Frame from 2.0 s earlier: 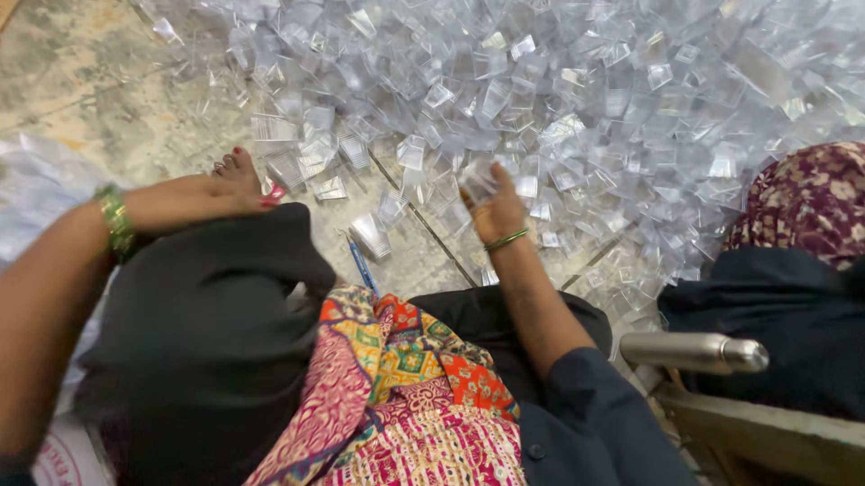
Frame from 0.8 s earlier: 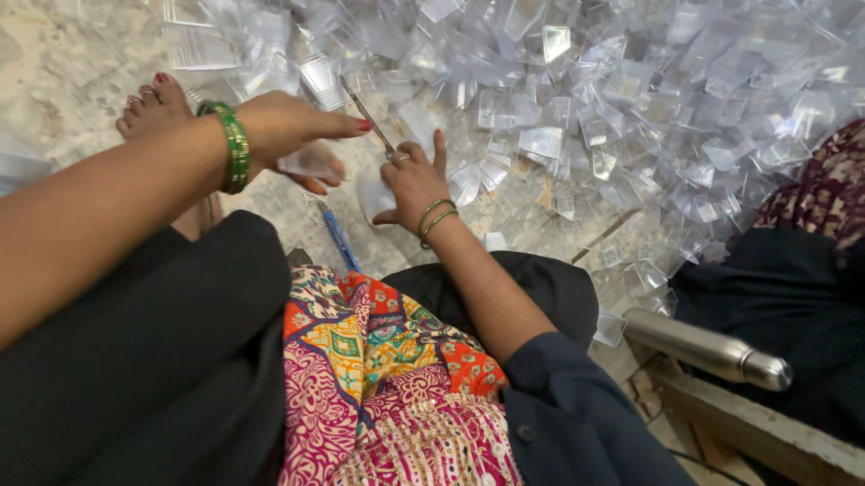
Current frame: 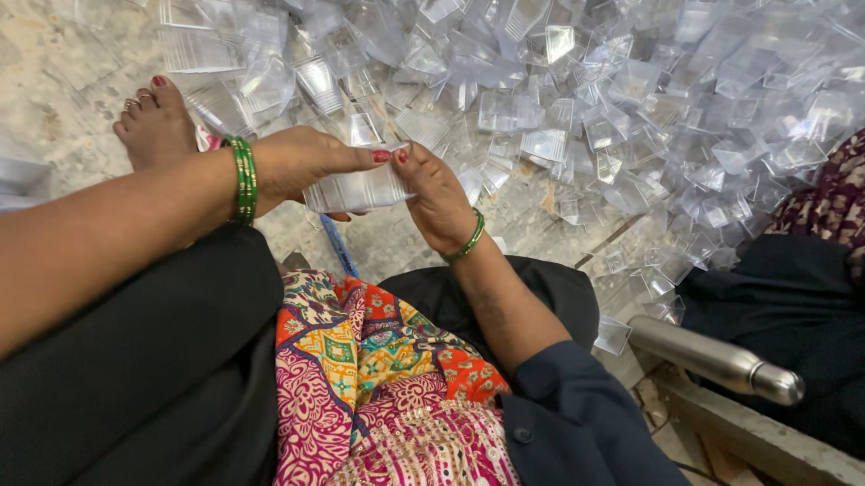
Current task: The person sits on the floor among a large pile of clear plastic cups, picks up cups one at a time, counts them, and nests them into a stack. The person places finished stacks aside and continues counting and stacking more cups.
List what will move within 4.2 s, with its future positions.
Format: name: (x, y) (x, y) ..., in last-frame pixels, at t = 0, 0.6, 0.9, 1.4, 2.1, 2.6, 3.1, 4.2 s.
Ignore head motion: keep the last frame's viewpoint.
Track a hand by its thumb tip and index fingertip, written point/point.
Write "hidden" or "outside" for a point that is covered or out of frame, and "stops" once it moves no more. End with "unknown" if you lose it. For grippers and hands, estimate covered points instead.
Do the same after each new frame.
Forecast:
stack of clear plastic cups: (328, 194) (329, 165) (320, 171) (289, 205) (354, 161) (361, 162) (360, 155) (335, 159)
short stack of clear plastic cups: (378, 184) (433, 134) (445, 134) (384, 169) (395, 164) (396, 164) (401, 154) (359, 163)
clear square plastic cup: hidden hidden hidden hidden hidden (459, 145) (487, 129) (394, 172)
left hand: (380, 156)/(371, 189) (362, 128)/(369, 143) (351, 138)/(361, 147) (339, 163)/(346, 179) (378, 205)/(395, 114) (378, 197)/(405, 122) (372, 192)/(397, 113) (358, 200)/(355, 124)
right hand: (400, 157)/(381, 158) (466, 118)/(433, 114) (475, 123)/(435, 118) (411, 168)/(407, 169) (403, 200)/(414, 190) (483, 157)/(471, 157) (517, 130)/(494, 116) (422, 164)/(413, 150)

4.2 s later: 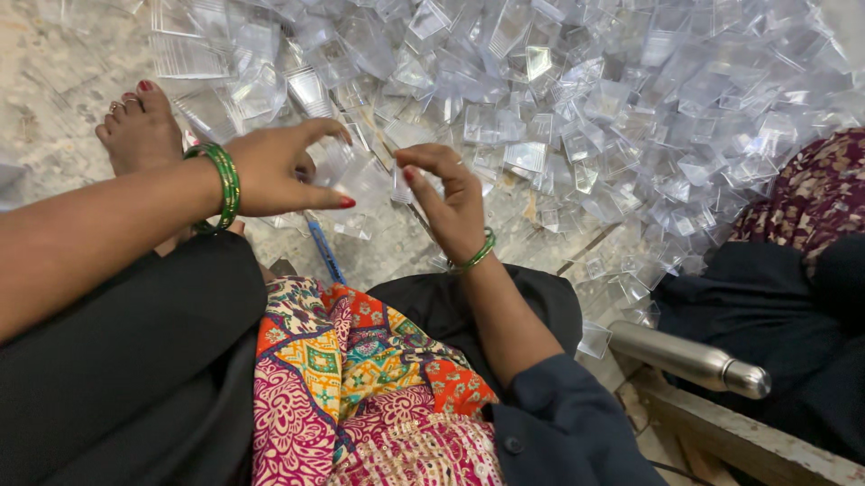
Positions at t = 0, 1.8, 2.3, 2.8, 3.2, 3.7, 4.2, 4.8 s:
stack of clear plastic cups: (322, 167) hidden hidden (263, 169) (280, 197) (303, 192) (287, 180) (273, 173)
clear square plastic cup: (383, 180) (640, 346) (610, 335) (598, 333) stops
clear plastic cup: (354, 223) (354, 223) (354, 223) (356, 185) (358, 154) (324, 173) hidden hidden
right hand: (409, 172)/(400, 159) (615, 348)/(640, 360) (590, 316)/(616, 315) (347, 236)/(340, 185) (384, 150)/(371, 140) (364, 179)/(335, 150) (391, 174)/(411, 142) (400, 193)/(407, 167)

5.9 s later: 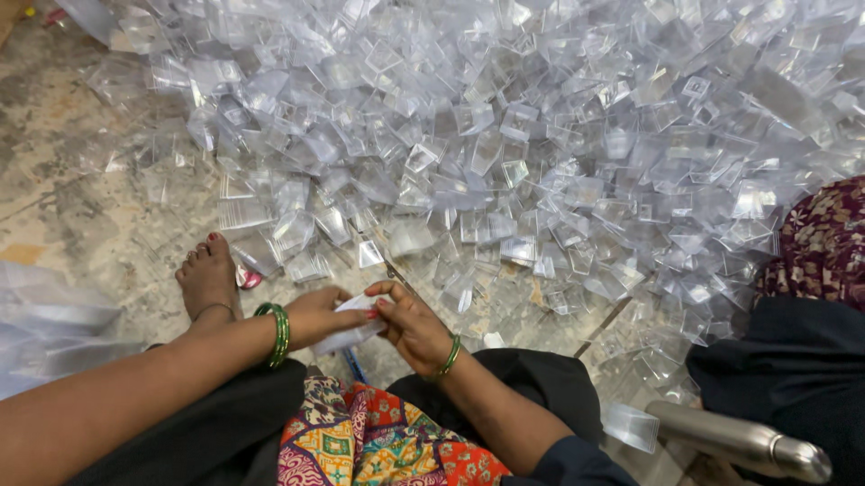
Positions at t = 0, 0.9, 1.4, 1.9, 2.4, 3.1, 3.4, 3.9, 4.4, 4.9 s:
stack of clear plastic cups: (343, 328) (329, 333) (334, 333) (325, 328) (334, 318) (347, 326) (351, 327) (330, 327) (327, 303) (341, 317)
upturned clear plastic cup: hidden hidden hidden (384, 288) (376, 297) (376, 314) (379, 311) (404, 286) (391, 328) (384, 332)
left hand: (367, 317)/(351, 307) (359, 316)/(342, 316) (362, 313)/(347, 313) (361, 305)/(349, 298) (363, 313)/(357, 287) (375, 321)/(359, 288) (380, 319)/(364, 288) (365, 317)/(348, 279) (356, 278)/(343, 280) (373, 305)/(349, 294)
right hand: (379, 301)/(370, 295) (363, 325)/(352, 296) (371, 320)/(361, 292) (409, 291)/(401, 265) (401, 308)/(396, 267) (382, 329)/(378, 276) (386, 325)/(384, 269) (429, 291)/(430, 247) (390, 334)/(376, 313) (381, 316)/(374, 314)

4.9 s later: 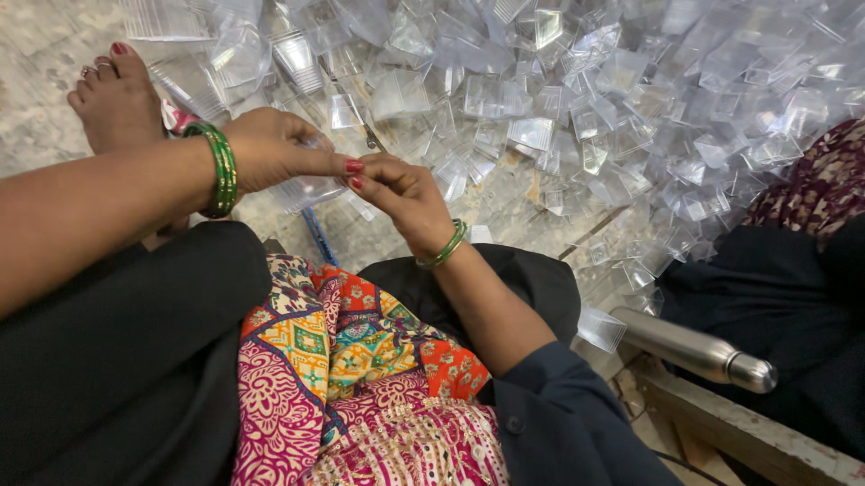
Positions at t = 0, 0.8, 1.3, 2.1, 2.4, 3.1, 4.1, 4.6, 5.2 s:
stack of clear plastic cups: (305, 180) (294, 174) (285, 159) (309, 188) (307, 189) (312, 182) (306, 185) (303, 171) (286, 152)
left hand: (346, 170)/(316, 153) (338, 170)/(319, 131) (333, 139)/(302, 121) (340, 178)/(314, 138) (340, 179)/(311, 133) (346, 178)/(320, 131) (343, 180)/(306, 122) (333, 191)/(310, 116) (314, 151)/(281, 94)
right hand: (356, 184)/(347, 181) (408, 154)/(395, 155) (361, 210)/(367, 206) (365, 181)/(359, 184) (360, 188)/(359, 191) (371, 181)/(365, 184) (352, 189)/(344, 191) (392, 162)/(380, 166) (410, 190)/(415, 171)

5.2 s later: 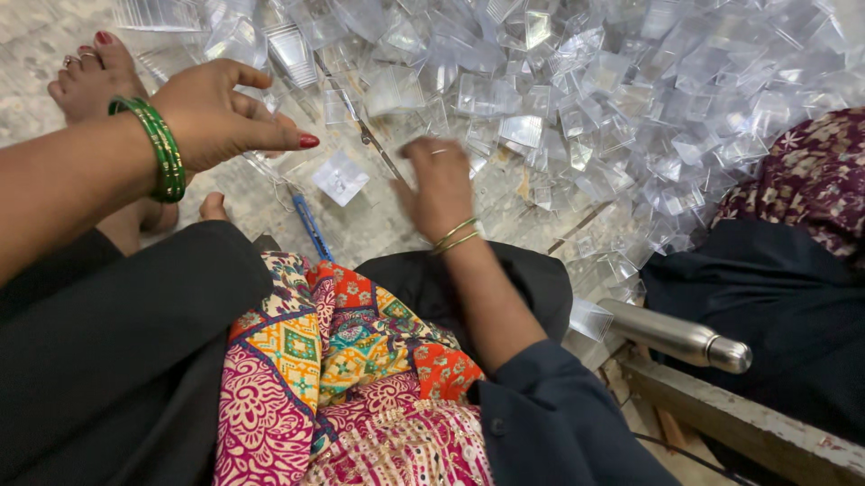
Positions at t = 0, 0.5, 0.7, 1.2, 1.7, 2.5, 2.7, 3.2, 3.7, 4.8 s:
stack of clear plastic cups: (270, 146) (326, 179) (338, 179) (336, 164) (332, 155) (304, 128) (308, 129) (304, 148) (278, 113) (282, 126)
clear square plastic cup: hidden hidden hidden hidden hidden (391, 92) (391, 92) (391, 92) (391, 92) (386, 115)
left hand: (300, 145)/(263, 85) (349, 205)/(339, 150) (363, 190)/(352, 149) (356, 166)/(347, 132) (353, 152)/(328, 124) (318, 102)/(315, 98) (324, 112)/(316, 103) (334, 131)/(317, 132) (332, 102)/(306, 99) (309, 122)/(305, 117)
right hand: (399, 187)/(403, 167) (410, 153)/(409, 135) (364, 165)/(365, 147) (377, 170)/(364, 162) (379, 159)/(367, 151) (436, 156)/(449, 143) (473, 152)/(495, 143) (422, 154)/(420, 138) (357, 198)/(357, 187) (379, 133)/(396, 121)

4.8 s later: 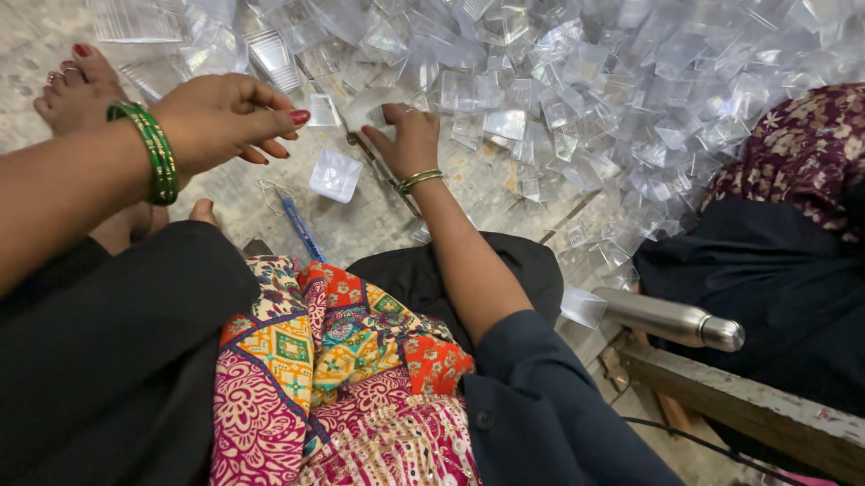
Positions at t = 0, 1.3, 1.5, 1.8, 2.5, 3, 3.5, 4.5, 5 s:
stack of clear plastic cups: (268, 124) (330, 150) (330, 149) (339, 162) hidden hidden hidden hidden hidden
clear square plastic cup: (372, 111) (454, 139) (442, 142) (374, 192) (616, 327) (595, 320) (594, 317) (592, 309) (592, 309)
left hand: (294, 118)/(291, 115) (364, 199)/(362, 136) (364, 197)/(361, 138) (369, 191)/(349, 143) (344, 121)/(324, 115) (333, 148)/(316, 107) (332, 184)/(317, 152) (342, 150)/(319, 132) (330, 149)/(319, 137)
right hand: (366, 130)/(382, 118) (490, 148)/(463, 140) (466, 152)/(435, 144) (357, 215)/(359, 194) (606, 319)/(618, 335) (589, 298)/(601, 301) (456, 77)/(444, 55) (350, 171)/(342, 162) (367, 156)/(351, 161)

